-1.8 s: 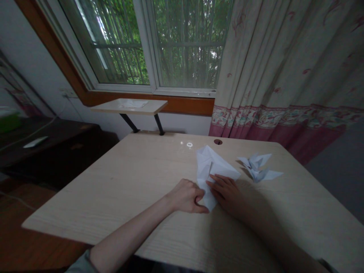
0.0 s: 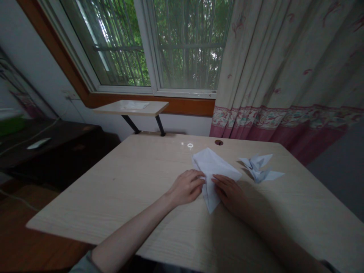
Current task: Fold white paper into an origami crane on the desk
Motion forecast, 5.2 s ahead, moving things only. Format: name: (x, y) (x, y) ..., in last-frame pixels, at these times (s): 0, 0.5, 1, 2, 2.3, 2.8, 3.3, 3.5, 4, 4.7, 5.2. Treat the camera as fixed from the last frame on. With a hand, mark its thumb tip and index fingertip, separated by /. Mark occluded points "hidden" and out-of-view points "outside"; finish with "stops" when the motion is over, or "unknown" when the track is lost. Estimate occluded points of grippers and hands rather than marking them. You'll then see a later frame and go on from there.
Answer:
white origami paper sheet: (212, 174) (211, 173) (209, 172) (206, 170) (207, 171) (207, 168) (208, 166) (209, 166) (208, 168) (205, 171) (205, 174)
left hand: (200, 186)/(206, 184) (206, 191)/(209, 186) (205, 192)/(209, 188) (202, 183)/(200, 174) (205, 192)/(204, 176) (206, 190)/(204, 186) (198, 178)/(200, 178) (197, 177)/(200, 177) (200, 182)/(202, 183) (204, 194)/(206, 179) (204, 197)/(206, 180)
right hand: (219, 187)/(211, 181) (220, 188)/(212, 181) (220, 187)/(214, 178) (218, 190)/(211, 182) (217, 193)/(210, 184) (217, 189)/(212, 185) (223, 183)/(218, 178) (223, 179)/(224, 172) (225, 178)/(226, 176) (223, 182)/(218, 176) (220, 185)/(215, 177)

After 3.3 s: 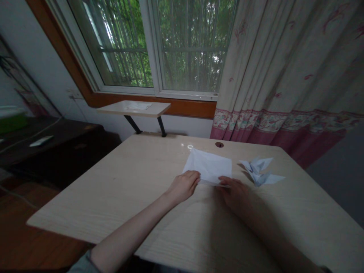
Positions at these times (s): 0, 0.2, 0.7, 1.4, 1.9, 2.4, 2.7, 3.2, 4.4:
white origami paper sheet: (208, 168) (209, 168) (209, 169) (205, 173) (206, 175) stops
left hand: (199, 180)/(200, 179) (198, 179)/(200, 178) (201, 184)/(202, 185) (204, 195)/(206, 181) (204, 199)/(207, 182) (205, 199)/(207, 183) (206, 195)/(208, 185) (206, 196)/(212, 188) (206, 197)/(210, 190)
right hand: (223, 186)/(218, 180) (223, 181)/(224, 174) (225, 181)/(226, 178) (223, 184)/(219, 178) (220, 187)/(215, 179) (219, 187)/(213, 178) (221, 187)/(213, 178) (222, 186)/(212, 177) (224, 184)/(223, 189)

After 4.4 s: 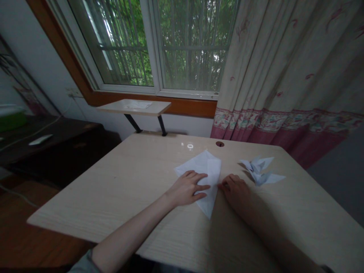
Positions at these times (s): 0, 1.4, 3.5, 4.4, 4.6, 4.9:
right hand: (224, 183)/(224, 188) (219, 190)/(220, 194) (215, 215)/(217, 216) (222, 186)/(220, 192) stops

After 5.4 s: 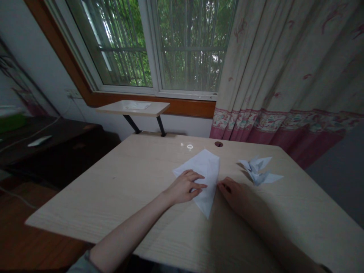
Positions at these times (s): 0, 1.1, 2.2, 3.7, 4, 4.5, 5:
left hand: (201, 190)/(208, 189) (201, 194)/(202, 197) (207, 203)/(203, 191) (203, 188)/(210, 182) (202, 186)/(209, 181) (196, 182)/(206, 179) (197, 182)/(204, 179)

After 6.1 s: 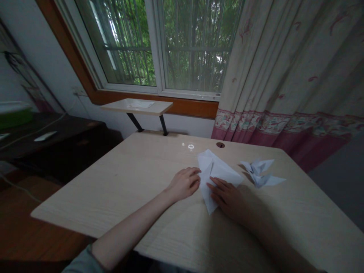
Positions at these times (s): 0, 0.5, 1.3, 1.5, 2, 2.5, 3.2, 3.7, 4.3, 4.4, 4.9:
left hand: (198, 182)/(200, 182) (197, 182)/(197, 182) (197, 185)/(194, 186) (198, 187)/(193, 188) (200, 192)/(191, 191) (202, 200)/(190, 196) (204, 210)/(190, 202) (206, 220)/(192, 205) (207, 217)/(192, 205) (207, 218)/(192, 205) (205, 194)/(196, 198)

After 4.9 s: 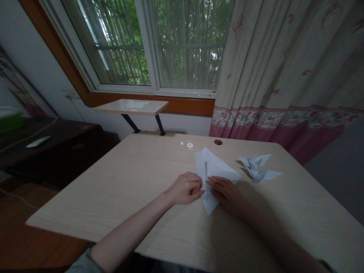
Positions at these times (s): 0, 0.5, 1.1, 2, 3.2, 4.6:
white origami paper sheet: (212, 174) (210, 174) (207, 175) (207, 176) (207, 177) (201, 181)
left hand: (204, 192)/(195, 196) (202, 187)/(202, 187) (203, 183)/(202, 178) (208, 197)/(208, 177) (207, 199)/(201, 170) (187, 166)/(189, 157)
right hand: (216, 191)/(206, 183) (219, 189)/(206, 181) (221, 184)/(215, 175) (222, 180)/(220, 172) (230, 174)/(227, 167) (218, 184)/(215, 173)

